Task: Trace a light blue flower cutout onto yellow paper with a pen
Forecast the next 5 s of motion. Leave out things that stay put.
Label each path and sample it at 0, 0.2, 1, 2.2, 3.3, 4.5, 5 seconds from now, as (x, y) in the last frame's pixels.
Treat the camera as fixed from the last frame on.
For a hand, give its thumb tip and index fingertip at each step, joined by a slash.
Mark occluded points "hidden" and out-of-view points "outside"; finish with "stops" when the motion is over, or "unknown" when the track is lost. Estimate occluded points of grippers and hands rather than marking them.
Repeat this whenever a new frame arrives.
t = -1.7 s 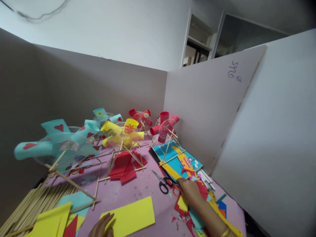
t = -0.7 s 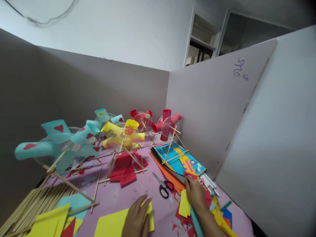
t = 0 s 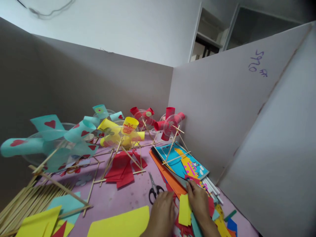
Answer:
dark blue paper sheet: hidden hidden hidden (165, 170) (163, 165) (162, 162) (161, 160)
left hand: (173, 203)/(176, 193) (176, 187)/(176, 186) (176, 190)/(178, 192) (179, 209)/(179, 194) (171, 179)/(169, 172) (167, 165)/(164, 161) (170, 166)/(170, 167)
right hand: (188, 184)/(186, 182) (189, 184)/(186, 182) (183, 192)/(180, 191) (191, 183)/(188, 179) stops

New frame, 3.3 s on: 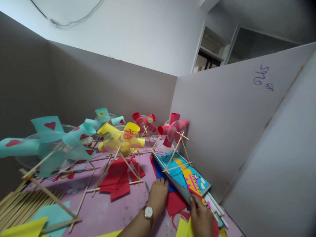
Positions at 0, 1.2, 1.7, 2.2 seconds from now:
left hand: (171, 192)/(169, 184) (167, 176)/(164, 171) (170, 177)/(170, 178) unknown

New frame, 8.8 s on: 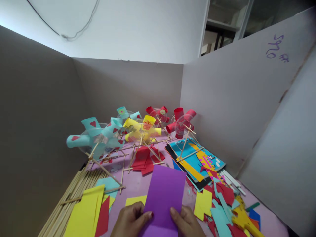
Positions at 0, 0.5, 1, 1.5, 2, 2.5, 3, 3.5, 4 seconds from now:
purple paper sheet: (164, 201) (162, 202) (165, 200) (165, 200) (162, 192) (158, 218) (153, 228) (153, 228) (154, 217)
left hand: (152, 211)/(147, 224) (152, 209)/(157, 212) (141, 203)/(143, 197) (151, 204)/(155, 206) (153, 203)/(154, 209) (144, 212)/(141, 208) (137, 214)/(133, 201) (136, 216)/(133, 203) (134, 203)/(133, 197)

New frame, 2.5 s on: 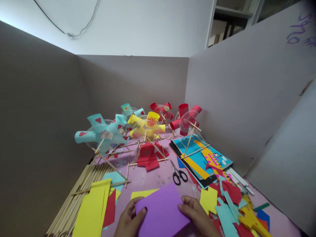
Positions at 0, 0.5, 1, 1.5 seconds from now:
purple paper sheet: (162, 212) (157, 221) (157, 221) (158, 211)
left hand: (148, 206)/(146, 202) (142, 207)/(138, 195) (141, 209)/(138, 197) (139, 197)/(137, 191)
right hand: (178, 207)/(178, 208) (172, 221)/(177, 226) (174, 222)/(176, 227) (173, 211)/(172, 223)

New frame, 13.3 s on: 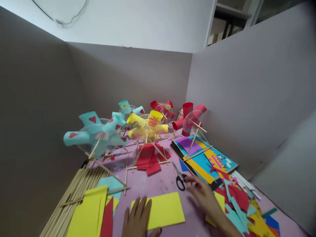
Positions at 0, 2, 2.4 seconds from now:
left hand: (154, 226)/(151, 201) (138, 209)/(133, 198) (133, 210)/(136, 212)
right hand: (190, 183)/(187, 178) (175, 203)/(172, 200) (175, 200)/(172, 204)

